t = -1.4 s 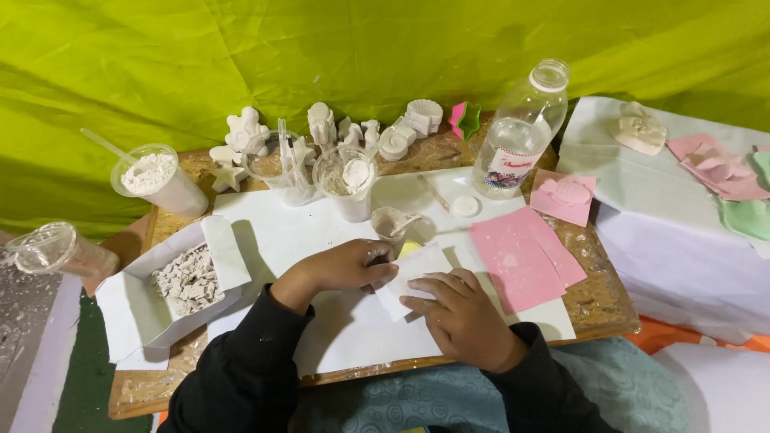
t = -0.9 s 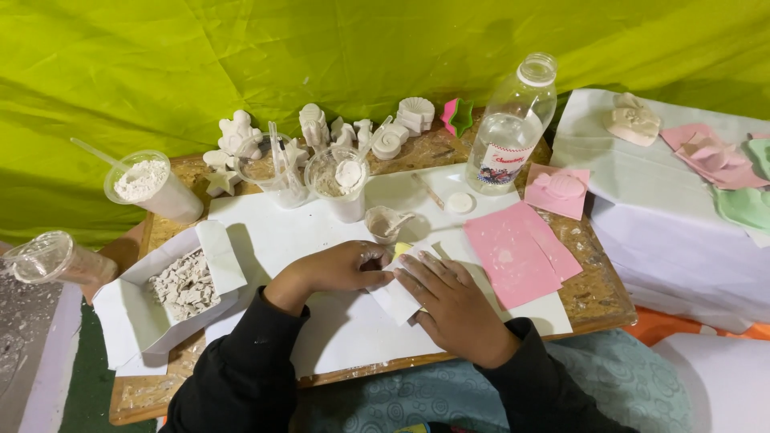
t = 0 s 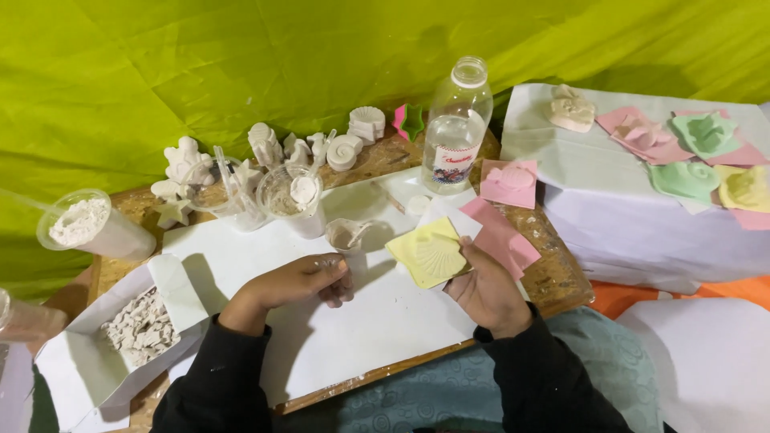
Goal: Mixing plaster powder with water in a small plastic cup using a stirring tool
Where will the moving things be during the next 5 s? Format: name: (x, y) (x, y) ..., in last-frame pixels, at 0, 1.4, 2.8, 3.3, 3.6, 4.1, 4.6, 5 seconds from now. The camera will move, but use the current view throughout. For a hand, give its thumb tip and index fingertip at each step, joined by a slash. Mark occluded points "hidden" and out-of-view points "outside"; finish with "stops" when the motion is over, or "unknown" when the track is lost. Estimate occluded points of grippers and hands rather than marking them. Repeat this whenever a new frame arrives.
yellow shell mold: (428, 253) (604, 166) (592, 169) stops
white paper square: (452, 221) (639, 167) (623, 173) stops
clear plastic water bottle: (456, 130) (456, 130) (456, 130) (454, 132) (451, 137) (419, 167) (408, 180) (407, 181)
small plastic mixing cup: (344, 237) (344, 237) (336, 241) (354, 248) (350, 245) (356, 252) stops
plaster-coated stirring stick: (359, 233) (359, 233) (357, 234) (372, 250) (370, 243) (381, 249) stops
left hand: (348, 260)/(349, 290) (352, 276)/(343, 291) (347, 269)/(317, 230) (357, 257)/(348, 225) (355, 255)/(341, 226) (368, 274)/(354, 240) stops
right hand: (466, 232)/(435, 232) (611, 167)/(672, 159) (420, 152)/(456, 140) (411, 151)/(492, 103) (413, 159)/(469, 108) (384, 185)/(419, 135) (386, 191)/(398, 161) (387, 196)/(393, 172)

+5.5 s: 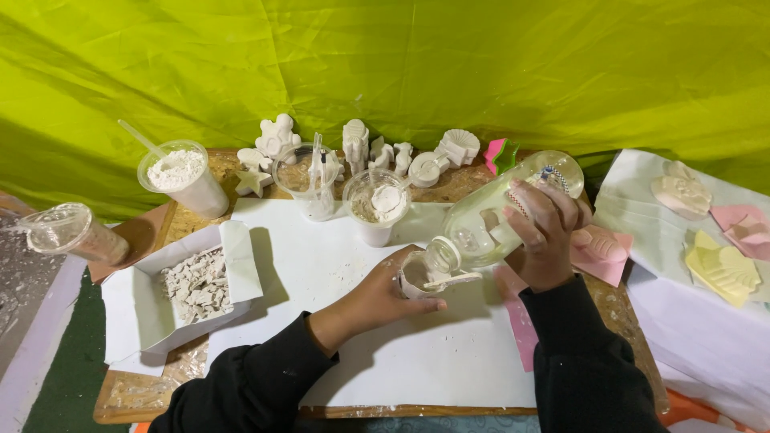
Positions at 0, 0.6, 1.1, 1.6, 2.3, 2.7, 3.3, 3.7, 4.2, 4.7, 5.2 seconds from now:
clear plastic water bottle: (503, 214) (506, 213) (506, 212) (507, 212) (505, 213) (512, 204) (570, 180) stops
plaster-coated stirring stick: (454, 280) (454, 281) (454, 281) (453, 281) (453, 281) (449, 280) (449, 286) (449, 286) (437, 285) (429, 266) (434, 284)
right hand: (496, 225)/(504, 213) (500, 225)/(508, 215) (495, 224)/(502, 214) (498, 222)/(504, 214) (485, 227)/(501, 212) (494, 209)/(546, 181) (531, 188)/(614, 159) (557, 212)/(566, 195) (441, 293)/(427, 279) (448, 274)/(439, 277) (434, 280)/(426, 285)

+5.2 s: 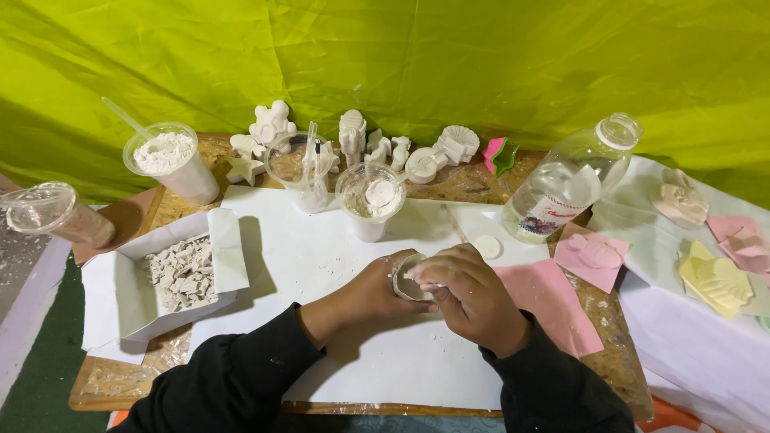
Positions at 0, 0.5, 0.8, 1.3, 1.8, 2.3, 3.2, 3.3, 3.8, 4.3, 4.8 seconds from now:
plaster-coated stirring stick: (426, 285) (425, 293) (421, 270) (417, 271) (415, 277) (417, 271) (420, 290) (425, 290) (432, 278) (433, 272) (431, 282)
right hand: (426, 280)/(418, 286) (432, 293)/(422, 289) (434, 268)/(428, 272) (427, 273)/(420, 275) (427, 269)/(420, 275) (430, 270)/(425, 275) (421, 282)/(412, 286) (427, 281)/(422, 285) (444, 271)/(435, 271) (451, 270)/(441, 272) (440, 273)/(433, 277)

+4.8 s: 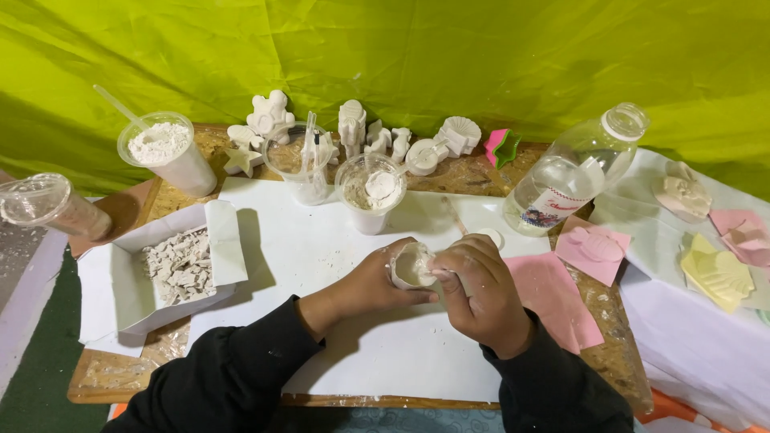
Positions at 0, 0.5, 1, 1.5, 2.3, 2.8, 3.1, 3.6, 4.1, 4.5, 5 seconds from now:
plaster-coated stirring stick: (432, 274) (437, 270) (433, 271) (436, 269) (455, 263) (451, 262) (431, 274) (423, 277) (417, 266) (419, 262) (426, 259)
right hand: (440, 265)/(433, 269) (455, 260)/(443, 264) (432, 266)/(425, 266) (438, 260)/(432, 255) (479, 245)/(463, 243) (478, 250)/(464, 247) (433, 269)/(428, 265) (436, 272)/(429, 269) (443, 275)/(431, 271) (445, 274)/(433, 271) (454, 272)/(442, 269)

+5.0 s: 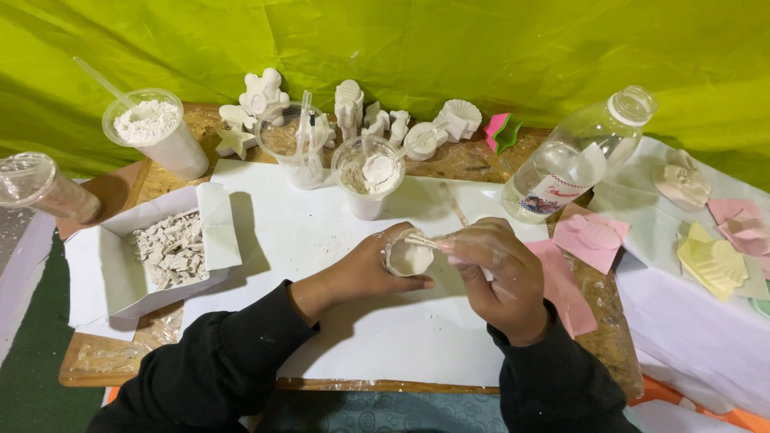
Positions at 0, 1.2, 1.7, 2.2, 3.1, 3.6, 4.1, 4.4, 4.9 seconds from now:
plaster-coated stirring stick: (425, 242) (444, 257) (444, 255) (436, 257) (428, 266) (423, 275) (425, 272) (418, 258) (435, 244)
left hand: (434, 284)/(428, 243) (432, 292)/(426, 251) (434, 289)/(428, 254) (433, 294)/(429, 257) (429, 298)/(434, 264) (428, 300)/(432, 266) (429, 297)/(432, 261) (431, 293)/(433, 256) (431, 285)/(426, 238)
right hand: (454, 255)/(442, 251) (465, 249)/(450, 243) (462, 248)/(449, 242) (447, 250)/(436, 249) (434, 258)/(427, 257) (427, 266)/(420, 268) (428, 260)/(420, 263) (424, 259)/(415, 262) (427, 246)/(427, 217)

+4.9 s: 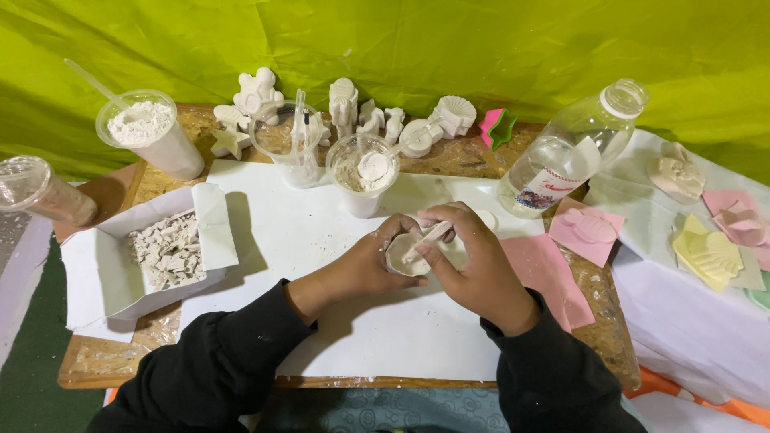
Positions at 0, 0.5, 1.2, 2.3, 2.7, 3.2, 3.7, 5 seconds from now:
small plastic mixing cup: (408, 255) (420, 249) (420, 243) stops
plaster-coated stirring stick: (427, 241) (438, 228) (442, 216) (437, 231) stops
clear cup partly filled with plaster powder: (362, 174) (362, 174) (362, 174) (365, 171) (378, 183) (383, 193) stops
clear plastic spoon: (379, 162) (379, 162) (379, 162) (385, 159) (417, 169) (413, 200) (405, 211) (403, 212)
left hand: (428, 282)/(422, 235) (421, 282)/(421, 224) (392, 241)/(389, 215) (390, 201)/(340, 149) (398, 206)/(360, 155) (399, 212)/(371, 159) (397, 219)/(363, 162) (392, 217)/(363, 158)
right hand: (422, 243)/(422, 214) (439, 234)/(441, 203) (434, 228)/(434, 199) (457, 204)/(466, 178) (473, 202)/(485, 167) (453, 221)/(433, 211) (458, 222)/(434, 226) (460, 208)/(429, 216)

